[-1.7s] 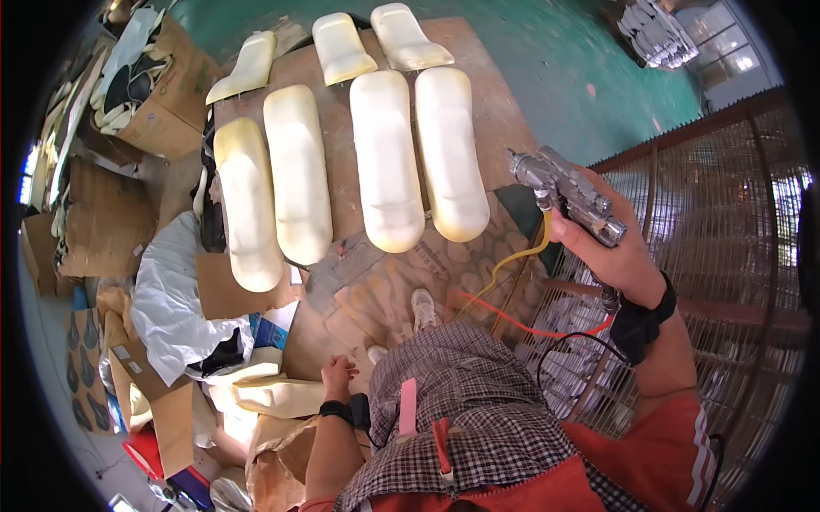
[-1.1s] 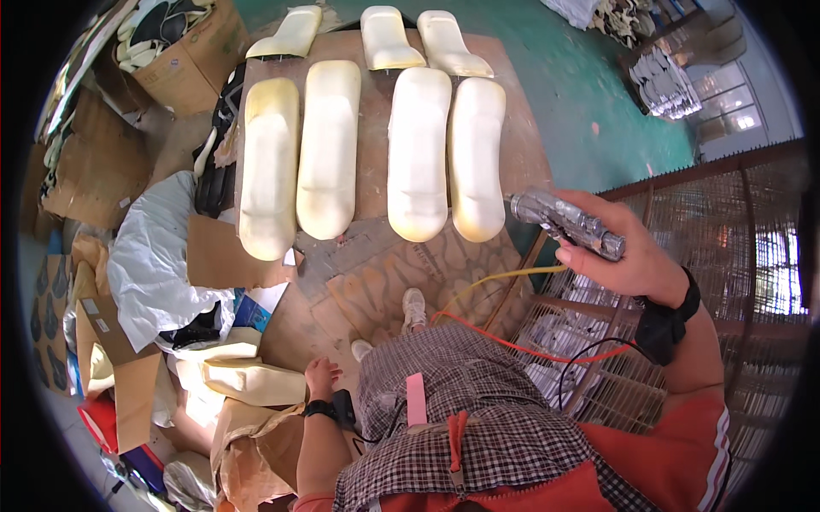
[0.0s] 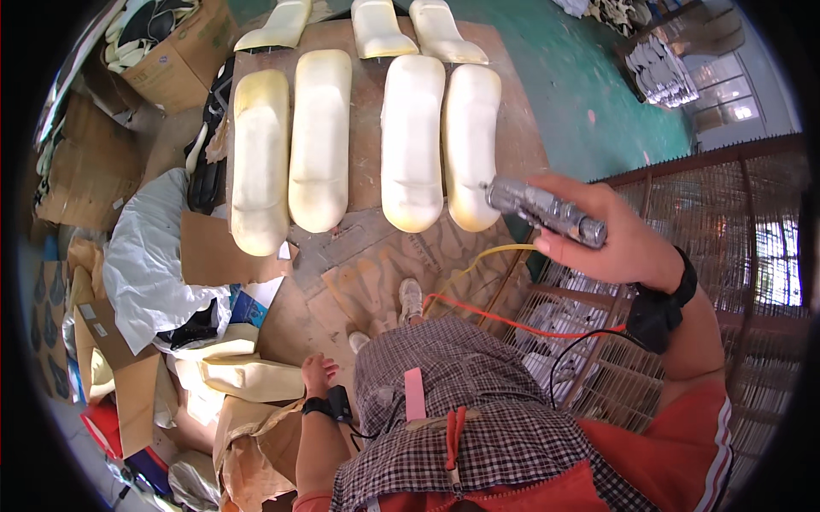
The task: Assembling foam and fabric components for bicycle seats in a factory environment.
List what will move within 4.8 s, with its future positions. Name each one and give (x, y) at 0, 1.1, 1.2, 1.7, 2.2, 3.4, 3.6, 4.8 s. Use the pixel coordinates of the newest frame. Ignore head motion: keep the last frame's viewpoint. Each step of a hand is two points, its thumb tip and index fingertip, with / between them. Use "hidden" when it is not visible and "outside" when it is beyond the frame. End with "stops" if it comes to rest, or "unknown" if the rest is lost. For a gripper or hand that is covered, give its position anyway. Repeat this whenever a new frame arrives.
metal spray gun: (545, 210) (614, 183) (606, 179) (607, 182) (615, 182) (624, 182) (618, 194) (643, 226)
left hand: (319, 353)/(322, 354) (342, 333)/(345, 334) (344, 332)/(344, 332) (344, 331)/(346, 332) (342, 327)/(343, 329) (345, 319)/(345, 320) (345, 320)/(345, 321) (354, 320)/(355, 320)
right hand: (549, 243)/(527, 189) (619, 206)/(601, 168) (612, 206)/(592, 166) (614, 207)/(595, 173) (617, 202)/(607, 167) (623, 202)/(616, 168) (615, 216)/(614, 172) (634, 246)/(641, 212)

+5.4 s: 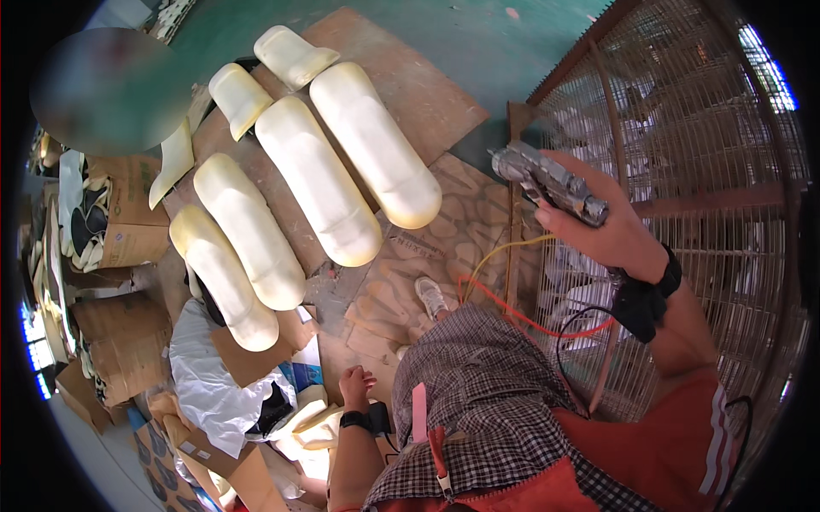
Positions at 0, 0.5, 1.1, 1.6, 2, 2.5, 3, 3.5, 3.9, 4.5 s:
metal spray gun: (547, 182) (524, 184) (470, 175) (388, 192) (387, 223) (447, 206) (528, 144) (568, 155) (565, 134) (568, 154)
left hand: (359, 366)/(362, 366) (365, 363)/(367, 362) (365, 373)/(370, 372) (363, 373)/(368, 371) (360, 380)/(365, 380) (356, 370)/(361, 368) (352, 367)/(356, 367) (352, 341)/(351, 339) (342, 346)/(342, 345) (327, 350)/(327, 350)
right hand: (546, 216)/(540, 162) (527, 222)/(512, 168) (474, 219)/(456, 158) (397, 218)/(370, 162) (401, 256)/(373, 204) (463, 247)/(435, 191) (535, 172)/(519, 122) (572, 180)/(556, 135) (566, 159)/(554, 111) (570, 176)/(556, 133)

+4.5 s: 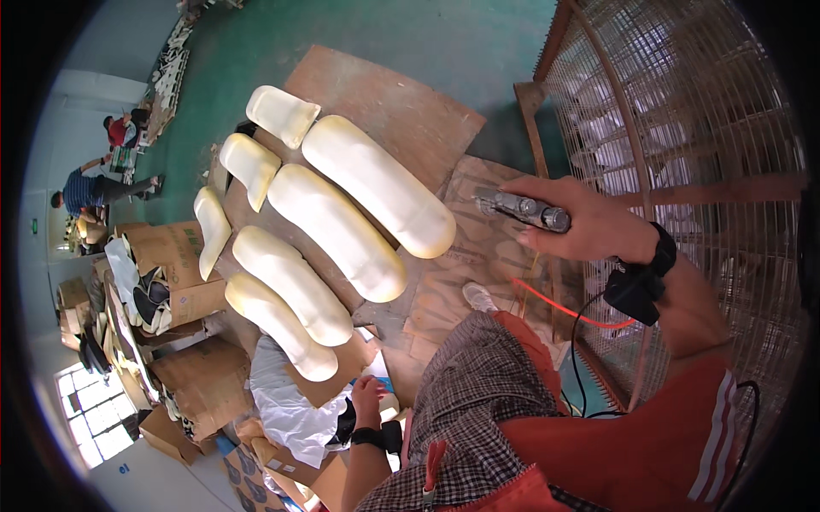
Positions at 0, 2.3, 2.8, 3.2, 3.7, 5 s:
metal spray gun: (523, 209) (426, 208) (422, 236) (429, 255) (427, 263) (431, 263)
left hand: (373, 378)/(374, 377) (412, 376)/(412, 369) stops
right hand: (528, 236)/(506, 186) (435, 257)/(424, 198) (433, 282)/(415, 219) (437, 293)/(416, 237) (444, 303)/(415, 246) (442, 302)/(414, 244)

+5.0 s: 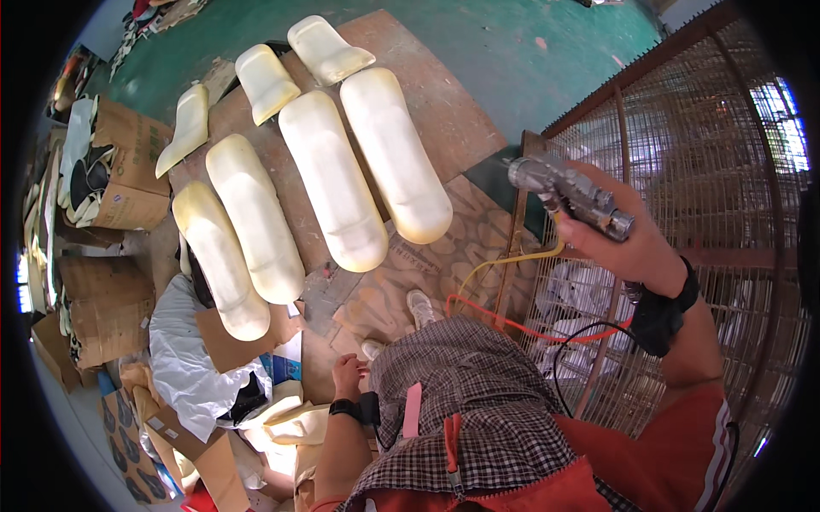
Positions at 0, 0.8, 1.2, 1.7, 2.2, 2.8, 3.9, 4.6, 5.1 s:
metal spray gun: (570, 197) (573, 207) (537, 229) (563, 226) (586, 252) (577, 230) (467, 248) (442, 305) (382, 301)
right hand: (566, 234)/(555, 179) (575, 241)/(565, 187) (539, 264)/(519, 203) (564, 267)/(551, 211) (587, 283)/(574, 233) (579, 266)/(566, 210) (474, 268)/(466, 238) (440, 322)/(433, 295) (386, 316)/(378, 293)

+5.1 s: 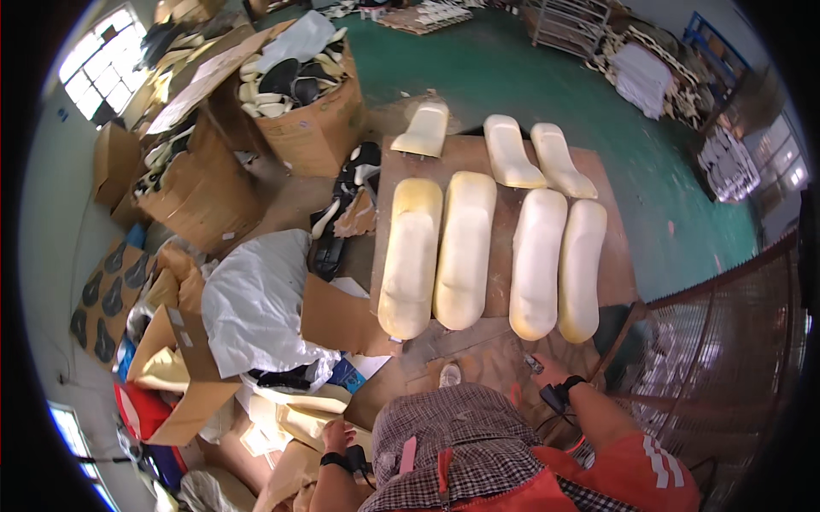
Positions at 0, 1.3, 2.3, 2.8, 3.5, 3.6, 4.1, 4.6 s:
metal spray gun: (533, 365) (504, 386) (493, 425) (464, 407) (414, 322) (414, 321) (411, 303) (404, 320)
long cream foam seat: (424, 131) (424, 131) (424, 131) (424, 131) (424, 148) (423, 141) (418, 154) (418, 158)
left hand: (341, 422)/(345, 421) (407, 323)/(416, 328) (396, 219)/(393, 217) (376, 155)/(375, 159) (412, 130)/(412, 133) (411, 127)/(411, 130) (394, 150)/(396, 149) (385, 179)/(386, 184)
right hand: (532, 376)/(530, 358) (494, 393)/(503, 384) (482, 435)/(492, 427) (449, 413)/(462, 407) (397, 323)/(415, 322) (397, 321)/(415, 322) (397, 303)/(414, 305) (391, 320)/(407, 322)

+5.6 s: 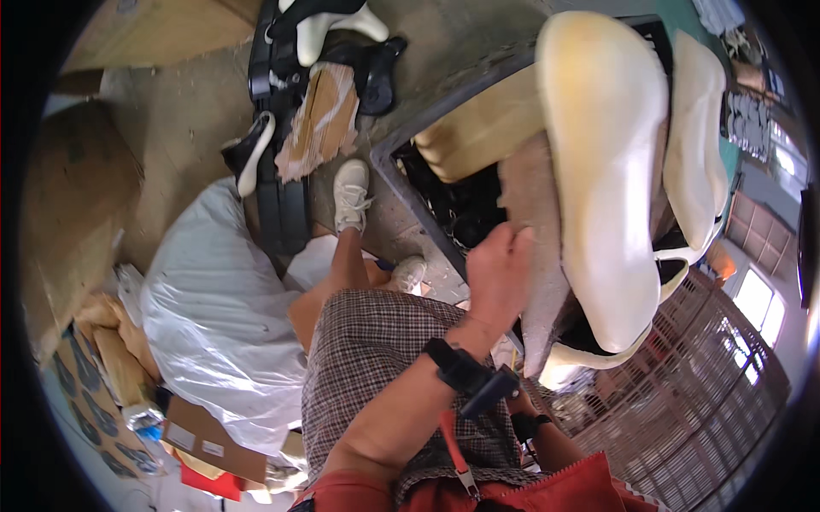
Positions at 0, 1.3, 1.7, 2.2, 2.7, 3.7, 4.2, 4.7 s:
metal spray gun: hidden hidden hidden (515, 296) (480, 235) (489, 213) (511, 208) (496, 219)
plywood board with red lettering: (545, 250) (662, 241) (667, 248) (669, 250) (677, 258) (672, 263) (686, 261) (679, 261)
left hand: (528, 233)/(524, 239) (564, 255)/(558, 247) (576, 258)/(569, 245) (576, 246)/(568, 231) (593, 268)/(589, 236) (592, 264)/(590, 235) (601, 265)/(600, 234) (601, 262)/(597, 224)
right hand: (504, 393)/(509, 376) (507, 367)/(526, 344) (505, 361)/(527, 335) (504, 330)/(531, 298) (475, 255)/(485, 229) (481, 222)/(512, 190) (503, 218)/(528, 192) (503, 232)/(520, 211)

